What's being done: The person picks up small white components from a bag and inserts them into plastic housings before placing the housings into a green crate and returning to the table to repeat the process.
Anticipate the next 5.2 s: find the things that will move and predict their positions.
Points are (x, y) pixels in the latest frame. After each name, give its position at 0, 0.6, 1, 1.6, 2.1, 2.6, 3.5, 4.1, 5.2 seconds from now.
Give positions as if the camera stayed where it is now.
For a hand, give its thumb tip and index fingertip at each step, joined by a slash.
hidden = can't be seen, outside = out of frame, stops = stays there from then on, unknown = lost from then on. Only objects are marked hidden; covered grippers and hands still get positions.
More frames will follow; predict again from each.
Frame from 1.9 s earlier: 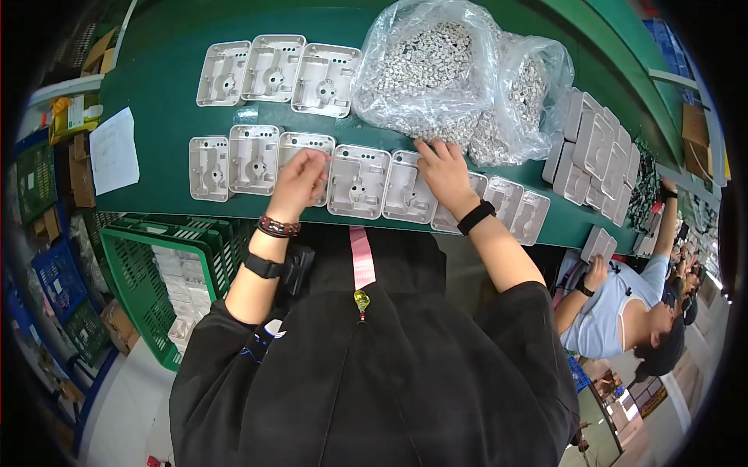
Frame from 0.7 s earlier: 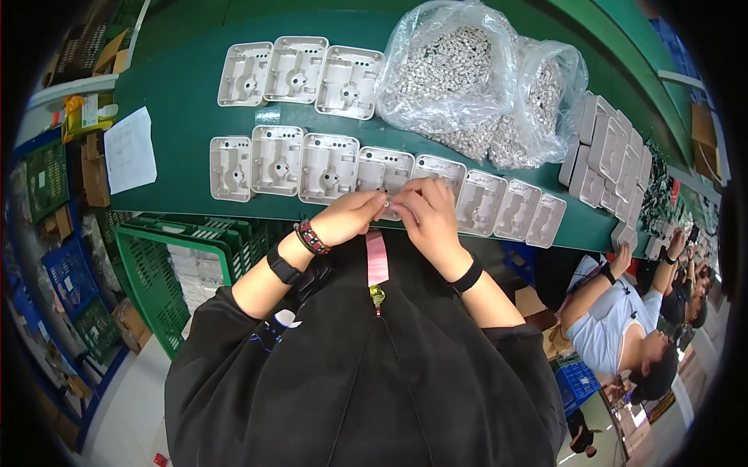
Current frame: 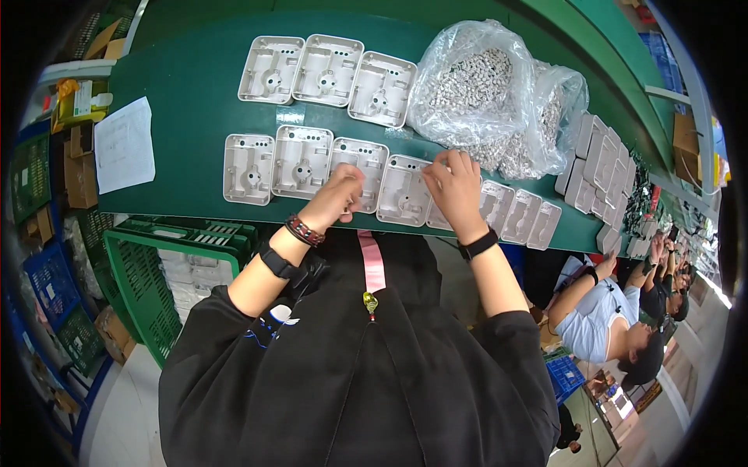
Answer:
handful of small white components: (372, 191) (331, 175) (344, 182) (298, 161) (289, 191) (295, 173) (265, 179) (247, 184) hidden
left hand: (362, 176)/(366, 186) (325, 171)/(337, 164) (342, 187)/(350, 166) (290, 161)/(295, 157) (280, 142)/(313, 155) (287, 165)/(304, 174) (229, 143)/(246, 149) (232, 142)/(259, 145) (426, 203)/(421, 208)
right hand: (426, 181)/(430, 177) (421, 173)/(424, 170) (356, 192)/(357, 184) (374, 153)/(375, 150) (300, 193)/(295, 177) (301, 180)/(303, 172) (326, 142)/(327, 138) (249, 172)/(241, 161) (508, 222)/(513, 220)

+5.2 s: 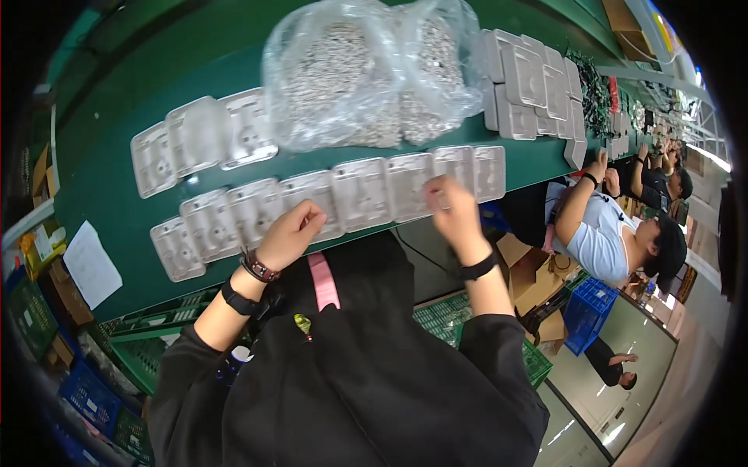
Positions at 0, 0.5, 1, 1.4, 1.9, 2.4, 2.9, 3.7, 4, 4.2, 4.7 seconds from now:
handful of small white components: hidden hidden hidden hidden hidden hidden (269, 242) (206, 254) (191, 260) (186, 254) hidden
left hand: (326, 216)/(327, 221) (466, 195)/(470, 188) (460, 197)/(465, 189) (476, 199)/(469, 191) (291, 201)/(309, 202) (224, 227)/(231, 227) (237, 198)/(273, 202) (206, 252)/(214, 249) (188, 254)/(195, 246) (180, 252)/(186, 241) (136, 258)/(140, 246)
right hand: (427, 194)/(431, 190) (487, 164)/(484, 160) (481, 159)/(480, 158) (495, 167)/(487, 168) (412, 181)/(415, 169) (484, 163)/(481, 155) (278, 249)/(274, 234) (206, 258)/(205, 253) (194, 262)/(188, 259) (193, 258)/(185, 254) (191, 219)/(191, 215)

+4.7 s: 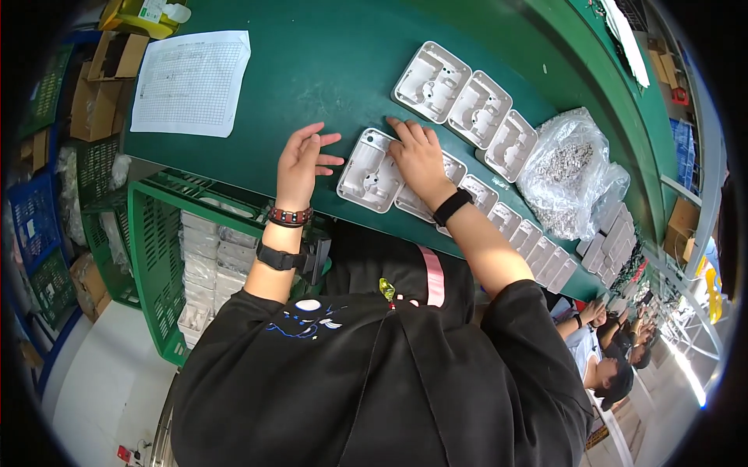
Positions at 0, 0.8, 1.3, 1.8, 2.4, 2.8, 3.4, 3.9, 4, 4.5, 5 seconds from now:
handful of small white components: hidden hidden hidden (576, 173) (545, 201) (536, 193) (518, 196) (524, 190) (521, 186) (483, 146) (476, 156)
left hand: (315, 134)/(322, 125) (376, 163)/(380, 145) (441, 175)/(446, 158) (548, 183)/(544, 180) (557, 184)/(557, 192) (547, 177)/(549, 184) (523, 178)/(528, 187) (528, 188)/(524, 193) (525, 187)/(520, 187) (491, 151)/(491, 148) (481, 161)/(481, 153)
right hand: (396, 153)/(399, 150) (516, 199)/(518, 190) (542, 152)/(543, 146) (575, 171)/(576, 165) (560, 200)/(560, 195) (577, 190)/(587, 184) (533, 204)/(540, 199) (532, 197)/(538, 194) (531, 195)/(535, 192) (517, 134)/(520, 131) (525, 143)/(523, 133)

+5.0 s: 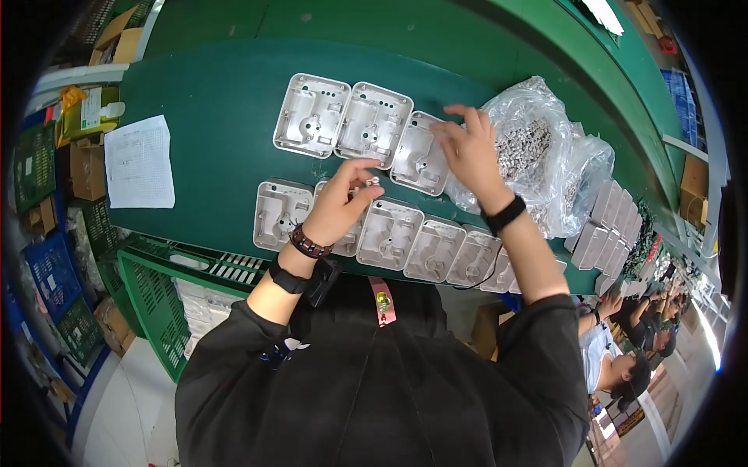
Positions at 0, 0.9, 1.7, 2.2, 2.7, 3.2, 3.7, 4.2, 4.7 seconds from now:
handful of small white components: (370, 182) (316, 145) (300, 141) (323, 155) (321, 172) (317, 170) hidden hidden hidden
left hand: (377, 186)/(378, 177) (326, 147)/(330, 134) (298, 148)/(305, 136) (318, 146)/(324, 155) (315, 175)/(313, 172) (310, 176)/(310, 175) (305, 163)/(308, 156) (241, 168)/(235, 153) (291, 177)/(291, 161)
right hand: (443, 146)/(435, 135) (401, 115)/(403, 109) (398, 111)/(395, 104) (337, 156)/(328, 149) (379, 186)/(377, 180) (366, 209)/(366, 200) (328, 159)/(326, 151) (342, 96)/(341, 91) (451, 185)/(448, 161)

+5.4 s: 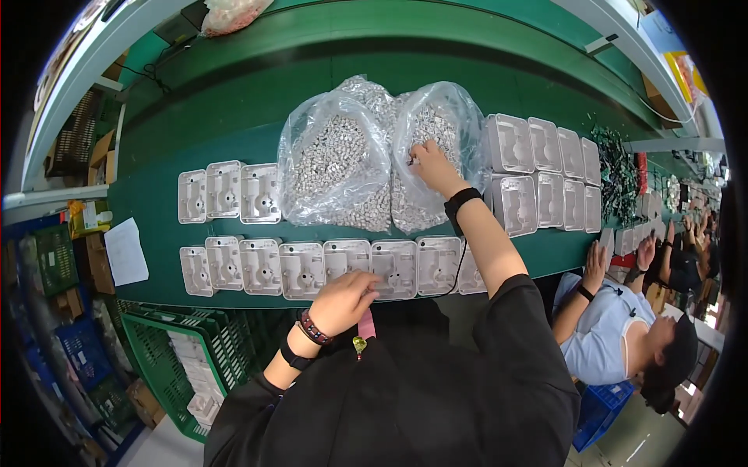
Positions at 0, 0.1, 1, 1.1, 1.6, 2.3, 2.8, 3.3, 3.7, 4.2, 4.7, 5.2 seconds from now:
handful of small white components: hidden (418, 151) (445, 121) (429, 124) (452, 240) (435, 274) (448, 283) (458, 291) (466, 297) (438, 283) (414, 270) (415, 271)
small white component: hidden hidden hidden hidden hidden (409, 241) (396, 222) (393, 251) (473, 298) hidden hidden hidden
left hand: (373, 292)/(375, 278) (381, 292)/(382, 279) (396, 183)/(406, 179) (389, 161)/(403, 159) (444, 205)/(462, 207) (437, 277)/(440, 289) (318, 272)/(327, 280) (360, 272)/(360, 286) (468, 291)/(460, 307) (453, 270)/(444, 274) (421, 269)/(414, 267) (419, 271)/(418, 269)
right hand: (416, 165)/(414, 151) (417, 160)/(415, 148) (447, 120)/(440, 118) (431, 123)/(424, 121) (468, 224)/(463, 211) (445, 280)/(433, 253) (406, 228)/(407, 227) (397, 257)/(397, 251) (469, 302)/(468, 293) (471, 260)/(471, 257) (432, 240)/(430, 238) (444, 245)/(436, 240)

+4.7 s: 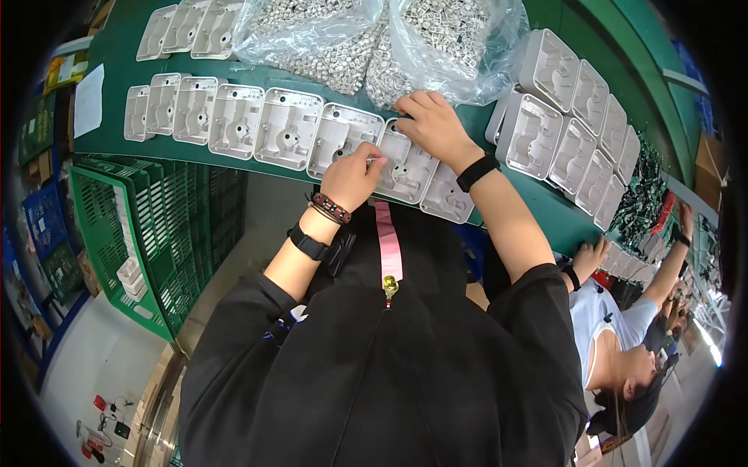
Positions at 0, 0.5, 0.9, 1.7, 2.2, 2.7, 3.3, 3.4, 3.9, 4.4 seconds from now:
handful of small white components: (373, 160) (373, 158) (359, 172) (325, 144) (308, 131) (256, 153) (257, 131) (262, 128) hidden hidden
left hand: (382, 161)/(375, 156) (377, 160)/(377, 159) (364, 166)/(361, 174) (327, 147)/(315, 142) (315, 138)/(310, 124) (256, 156)/(273, 152) (256, 130)/(260, 144) (257, 130)/(261, 147) (273, 118)/(266, 118) (282, 130)/(271, 124)
right hand: (409, 131)/(407, 128) (422, 139)/(413, 128) (366, 182)/(366, 167) (355, 122)/(354, 119) (365, 114)/(352, 104) (260, 161)/(257, 148) (259, 134)/(264, 127) (261, 134)/(266, 127) (297, 100)/(294, 95) (305, 101)/(301, 101)

